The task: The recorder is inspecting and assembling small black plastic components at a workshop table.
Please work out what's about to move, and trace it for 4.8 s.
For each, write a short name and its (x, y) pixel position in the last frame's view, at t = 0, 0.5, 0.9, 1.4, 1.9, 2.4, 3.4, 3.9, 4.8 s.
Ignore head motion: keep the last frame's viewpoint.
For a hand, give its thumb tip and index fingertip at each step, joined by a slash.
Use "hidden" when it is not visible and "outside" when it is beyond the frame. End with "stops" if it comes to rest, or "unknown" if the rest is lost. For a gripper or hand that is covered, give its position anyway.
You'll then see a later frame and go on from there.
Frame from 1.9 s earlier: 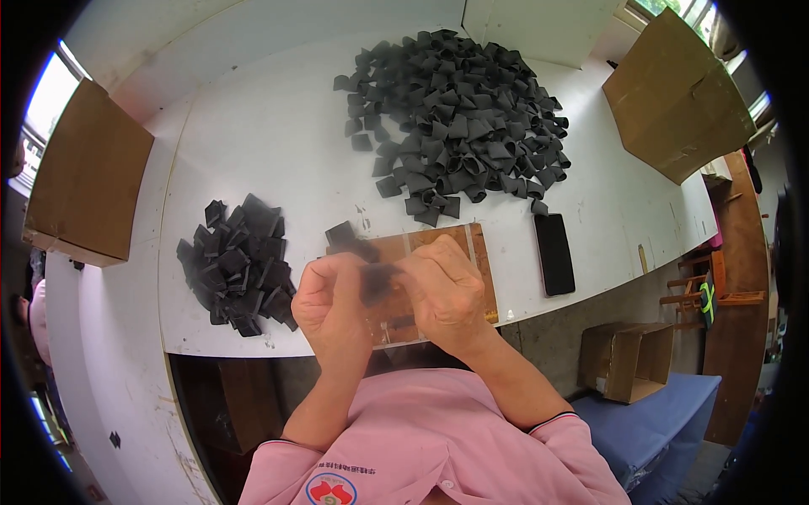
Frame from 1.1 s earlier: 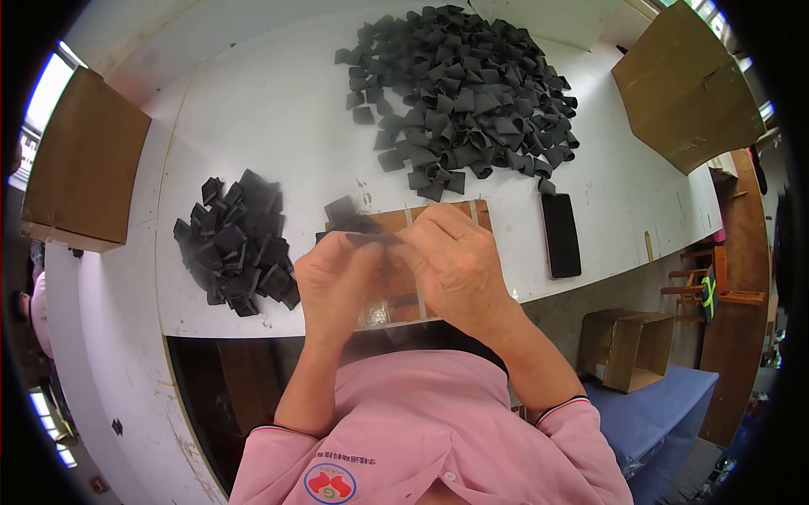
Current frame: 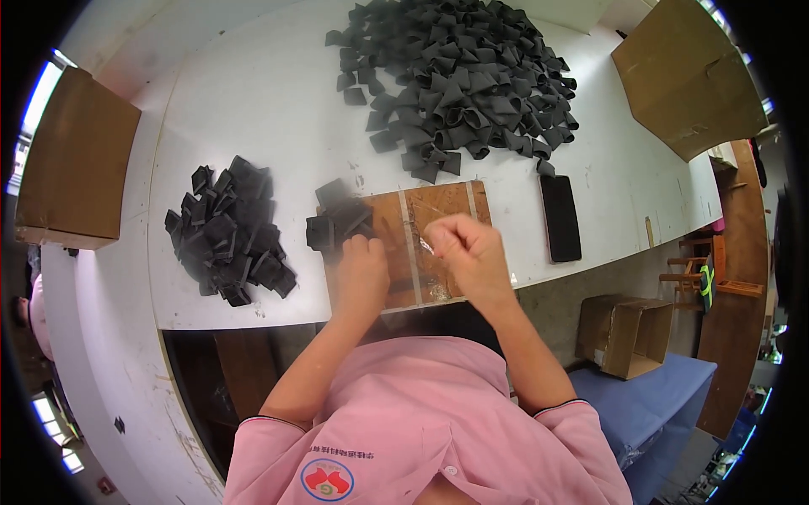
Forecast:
black fabric sleeve: (359, 235) (388, 259) (388, 268) (379, 238) (383, 240) (389, 238) (372, 230) (371, 227) hidden
left hand: (375, 260)/(373, 246) (377, 263)/(374, 261) (376, 263)/(374, 251) (345, 232)/(363, 204) (357, 239)/(363, 214) (375, 231)/(374, 222) (379, 233)/(373, 244) (363, 235)/(362, 227) (356, 242)/(359, 232)
right hand: (440, 231)/(434, 239) (395, 266)/(401, 258) (402, 260)/(399, 264) (393, 211)/(397, 238) (391, 210)/(397, 233) (368, 268)/(396, 223) (402, 236)/(402, 224) (391, 233)/(401, 225) (407, 267)/(404, 274)

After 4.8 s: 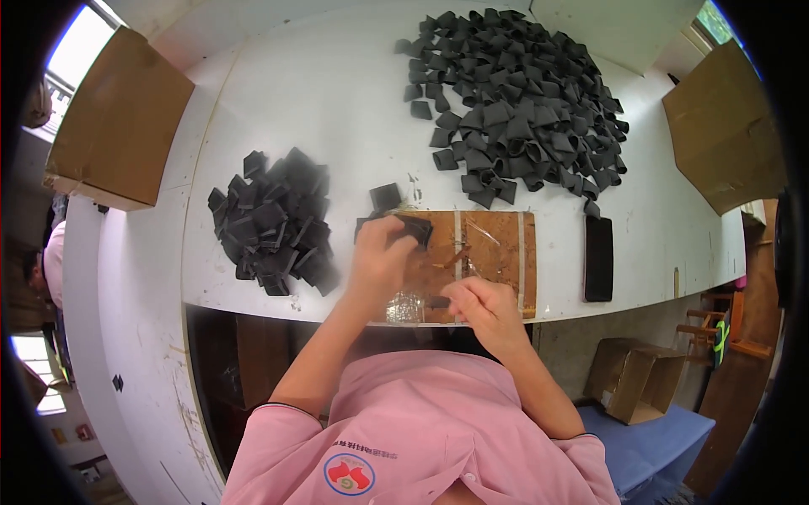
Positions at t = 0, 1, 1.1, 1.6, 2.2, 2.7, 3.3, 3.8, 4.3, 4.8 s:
black fabric sleeve: (402, 231) (465, 292) (465, 293) (446, 295) (443, 296) (454, 268) (442, 286) (446, 288) (443, 256) (471, 250)
left hand: (405, 254)/(410, 245) (443, 290)/(443, 292) (442, 289)/(442, 292) (435, 297)/(432, 298) (439, 296)/(433, 296) (430, 289)/(430, 278) (428, 277)/(419, 255) (427, 283)/(428, 272) (409, 249)/(428, 227) (461, 260)/(465, 227)
right hand: (456, 287)/(450, 293) (462, 280)/(452, 281) (462, 279)/(453, 280) (448, 301)/(453, 289) (450, 294)/(456, 291) (448, 291)/(457, 284) (459, 282)/(461, 267) (463, 283)/(463, 294) (463, 235)/(463, 260) (477, 252)/(489, 232)

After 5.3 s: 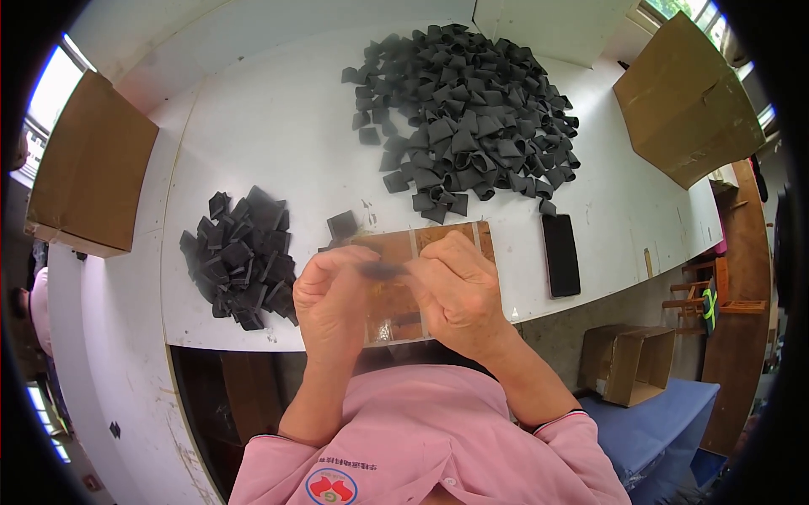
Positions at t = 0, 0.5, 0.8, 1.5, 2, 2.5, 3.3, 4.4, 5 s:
black fabric sleeve: (383, 270) (415, 265) (407, 271) hidden hidden hidden hidden hidden hidden
black fabric sleeve: (343, 225) (343, 225) (343, 225) (344, 220) (418, 320) (412, 310) (356, 281) hidden hidden
left hand: (352, 271)/(356, 264) (405, 268)/(401, 254) (403, 275)/(396, 268) (331, 222)/(327, 223) (393, 309)/(393, 298) (408, 311)/(407, 312) (351, 284)/(351, 276) (290, 227)/(276, 242) (348, 247)/(359, 251)
right hand: (410, 278)/(417, 272) (410, 280)/(418, 263) (410, 282)/(416, 273) (420, 310)/(420, 308) (425, 297)/(415, 304) (413, 315)/(420, 304) (381, 295)/(385, 309) (326, 227)/(338, 241) (324, 221)/(326, 231)

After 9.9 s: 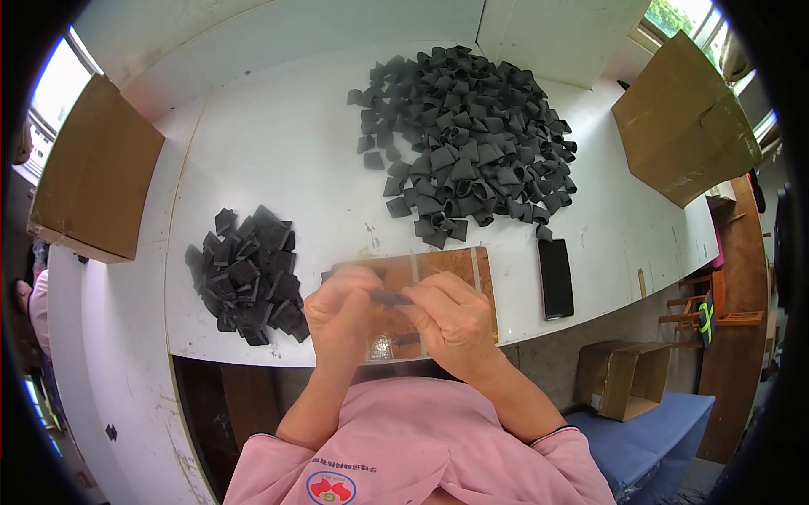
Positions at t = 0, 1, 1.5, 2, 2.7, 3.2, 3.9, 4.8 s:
black fabric sleeve: (389, 298) (436, 280) (415, 274) (466, 189) hidden hidden hidden hidden
black fabric sleeve: hidden hidden hidden hidden (350, 276) (395, 338) (425, 348) (415, 322)
left hand: (364, 294)/(372, 290) (424, 293)/(423, 282) (413, 280)/(411, 277) (350, 277)/(345, 274) (343, 277)/(335, 276) (382, 334)/(377, 325) (405, 344)/(407, 341) (404, 322)/(402, 315)
right hand: (406, 306)/(410, 295) (430, 292)/(439, 293) (426, 274)/(444, 284) (465, 217)/(465, 229) (447, 310)/(441, 314) (410, 331)/(409, 322) (425, 325)/(422, 325) (426, 319)/(425, 315)

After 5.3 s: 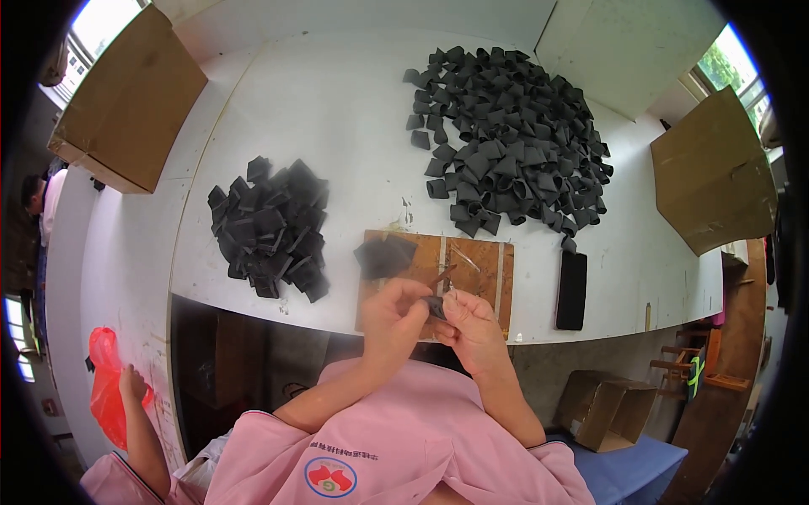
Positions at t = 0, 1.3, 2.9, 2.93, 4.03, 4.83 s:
black fabric sleeve: (435, 307) (434, 270) (509, 165) (504, 159) hidden hidden
black fabric sleeve: hidden hidden hidden hidden (448, 300) (425, 313)
left hand: (420, 298)/(424, 290) (416, 255)/(419, 254) (373, 226)/(367, 217) (370, 226)/(361, 217) (423, 286)/(430, 288) (412, 316)/(413, 315)
right hand: (454, 299)/(448, 309) (428, 294)/(455, 265) (513, 211)/(502, 214) (521, 209)/(508, 211) (440, 297)/(440, 289) (443, 313)/(456, 294)

